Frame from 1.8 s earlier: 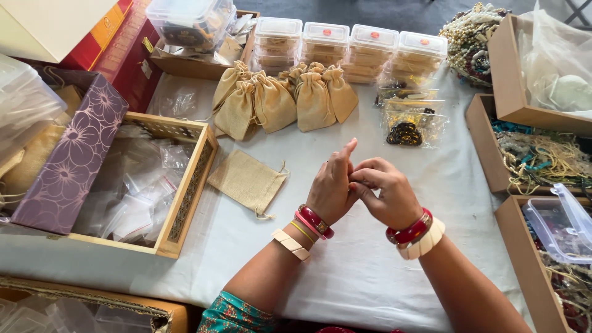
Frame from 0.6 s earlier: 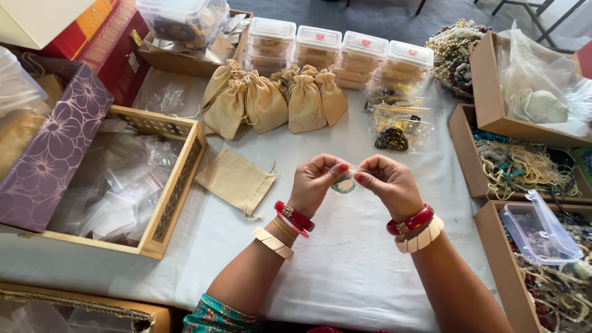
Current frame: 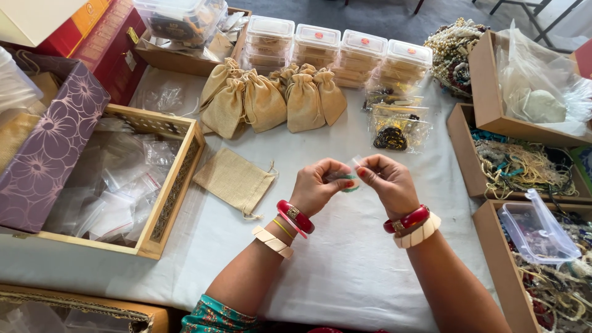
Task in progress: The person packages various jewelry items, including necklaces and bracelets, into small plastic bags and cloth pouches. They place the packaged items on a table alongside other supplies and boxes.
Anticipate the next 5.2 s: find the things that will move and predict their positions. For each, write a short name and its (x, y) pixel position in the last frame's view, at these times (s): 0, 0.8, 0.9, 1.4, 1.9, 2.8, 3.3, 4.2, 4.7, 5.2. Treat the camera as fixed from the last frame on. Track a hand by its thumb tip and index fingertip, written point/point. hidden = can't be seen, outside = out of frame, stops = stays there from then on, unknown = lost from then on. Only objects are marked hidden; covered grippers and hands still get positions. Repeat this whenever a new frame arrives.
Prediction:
green bead bracelet: (348, 182) (347, 184) (346, 181) (339, 181) (343, 177) (321, 198) (337, 177) hidden hidden hidden
small clear zip bag: (349, 175) (349, 176) (349, 174) (345, 176) (349, 172) (323, 195) (342, 171) hidden hidden hidden
beige drawstring pouch: (234, 179) (234, 179) (234, 179) (234, 179) (215, 179) (285, 188) (336, 187) (342, 173) (347, 173) (351, 176)
left hand: (350, 181)/(348, 171) (338, 177)/(340, 170) (336, 179)/(339, 173) (332, 175)/(332, 172) (262, 188)/(245, 172) (320, 174)/(319, 171) (319, 163)/(316, 152) (311, 153)/(320, 152) (302, 157)/(293, 169) (324, 172)/(313, 175)
right hand: (361, 170)/(358, 165) (363, 166)/(361, 168) (365, 165)/(363, 167) (348, 183)/(342, 172) (355, 175)/(349, 172) (334, 194)/(333, 191) (331, 199)/(359, 155) (347, 185)/(356, 157) (372, 173)/(368, 161) (381, 168)/(376, 159)

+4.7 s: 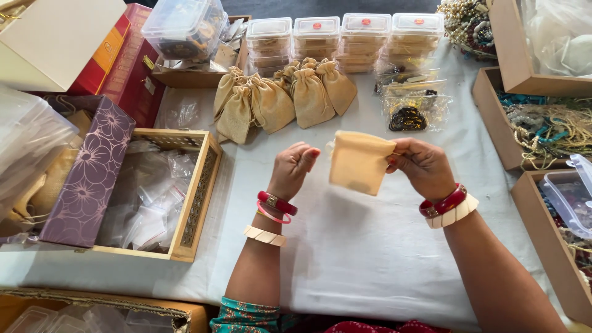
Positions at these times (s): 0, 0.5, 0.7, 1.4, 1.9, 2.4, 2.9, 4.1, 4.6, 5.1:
beige drawstring pouch: (359, 163) (363, 166) (348, 160) (345, 162) (350, 140) (366, 77) (347, 76) stops
white bead necklace: hidden hidden hidden hidden hidden hidden hidden hidden (544, 102) (439, 109)
left hand: (316, 150)/(311, 164) (338, 163)/(329, 168) (302, 144)/(292, 151) (365, 178)/(355, 136) (335, 144)/(322, 129) (325, 138)/(317, 133) (315, 132)/(309, 128) (297, 143)/(295, 141) (300, 146)/(299, 143) (327, 149)/(331, 140)
right hand: (393, 158)/(387, 146) (402, 151)/(395, 143) (430, 134)/(419, 130) (383, 183)/(370, 177) (367, 135)/(371, 121) (373, 73)/(375, 57) (354, 163)/(362, 135) (565, 108)/(561, 97) (591, 70)/(584, 71) (488, 68)/(481, 73)

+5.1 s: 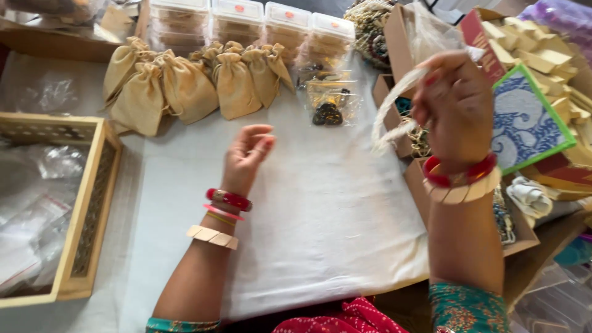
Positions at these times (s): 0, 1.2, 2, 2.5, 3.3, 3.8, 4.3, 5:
white bead necklace: (393, 104) (255, 148) (252, 141) (273, 172) (284, 172) (287, 176) (288, 173) (301, 175)
left hand: (266, 140)/(268, 130) (259, 125)/(278, 121) (291, 150)/(280, 128) (294, 173)/(293, 163) (279, 174)/(264, 153) (281, 183)/(273, 163) (282, 172)/(276, 154) (282, 170)/(279, 161)
right hand: (433, 73)/(429, 77) (281, 168)/(280, 167) (279, 176)/(281, 166) (301, 165)/(285, 154) (299, 156)/(294, 152) (306, 166)/(295, 155) (299, 185)/(294, 148) (461, 77)/(460, 77)

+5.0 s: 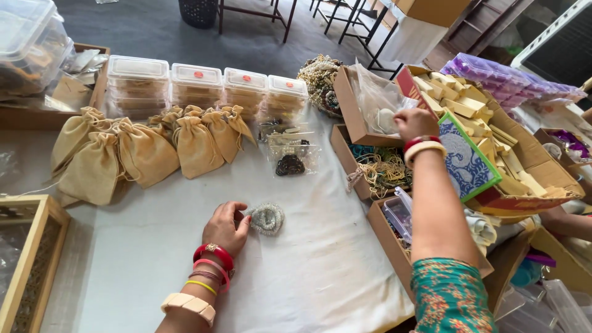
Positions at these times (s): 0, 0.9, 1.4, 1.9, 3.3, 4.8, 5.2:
white bead necklace: (267, 219) (273, 216) (258, 218) (258, 218) (258, 218) (257, 219) (249, 233)
clear plastic bag: (404, 109) (386, 130) (249, 218) (249, 206) (242, 209) (227, 214) (255, 219)
left hand: (247, 217)/(243, 208) (254, 213)/(248, 208) (231, 208)/(226, 201) (220, 199)/(203, 187) (241, 205)/(244, 198) (255, 206)/(254, 201) (248, 199)/(256, 200)
right hand: (396, 119)/(396, 119) (406, 121)/(393, 111) (264, 253)/(258, 248) (286, 200)/(280, 187) (273, 211)/(274, 188) (264, 227)/(270, 191) (293, 207)/(275, 179)

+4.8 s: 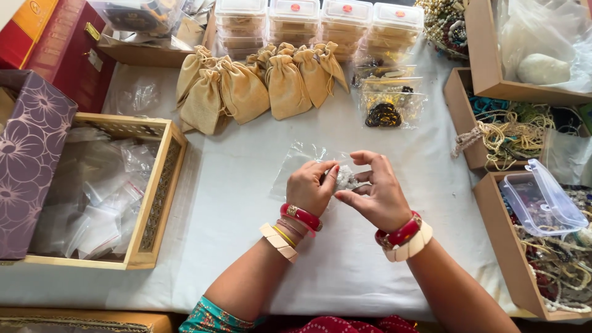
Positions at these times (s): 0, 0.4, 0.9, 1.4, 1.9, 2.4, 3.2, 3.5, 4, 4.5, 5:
white bead necklace: (344, 178) (334, 190) (324, 181) (324, 180) (329, 177) (338, 177) (341, 171) (343, 170) (353, 170) (397, 131) (415, 127)
clear plastic bag: (305, 171) (332, 182) (340, 172) (348, 168) (338, 174) (347, 165) (344, 154) (346, 166) (353, 168) (402, 127) (415, 126)
left hand: (335, 168)/(336, 163) (327, 160)/(337, 163) (311, 166)/(340, 148) (333, 160)/(337, 156) (327, 166)/(329, 161) (323, 164)/(324, 165) (326, 168)/(328, 144) (323, 168)/(317, 165) (339, 179)/(326, 144) (337, 171)/(324, 147) (346, 176)/(334, 150)
right hand: (339, 194)/(354, 156) (376, 179)/(358, 145) (354, 174)/(355, 173) (361, 172)/(366, 166) (358, 175)/(354, 174) (366, 170)/(364, 164) (371, 167)/(369, 146) (375, 164)/(374, 157) (384, 153)/(385, 151) (411, 140)/(420, 123) (432, 136)/(461, 118)

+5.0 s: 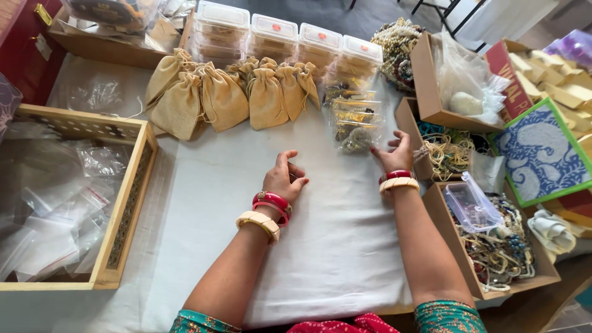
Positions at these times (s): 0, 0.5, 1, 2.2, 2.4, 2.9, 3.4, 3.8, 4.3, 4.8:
clear plastic bag: hidden hidden hidden hidden hidden (464, 81) (422, 33) (295, 146) (315, 160) (307, 161)
left hand: (306, 179)/(294, 154) (291, 161)/(279, 148) (295, 165)/(288, 154) (298, 165)/(292, 157) (299, 163)/(293, 155) (300, 169)/(293, 159) (308, 164)/(300, 158) (285, 150)/(279, 138) (296, 155)/(299, 156) (278, 140)/(271, 140)
right hand: (371, 147)/(392, 132) (298, 283)/(279, 240) (458, 89)/(454, 85) (442, 33)/(438, 30) (447, 76)/(468, 77) (474, 78)/(478, 85) (453, 47)/(454, 46) (324, 168)/(326, 167) (343, 154)/(338, 153) (344, 156)/(342, 161)

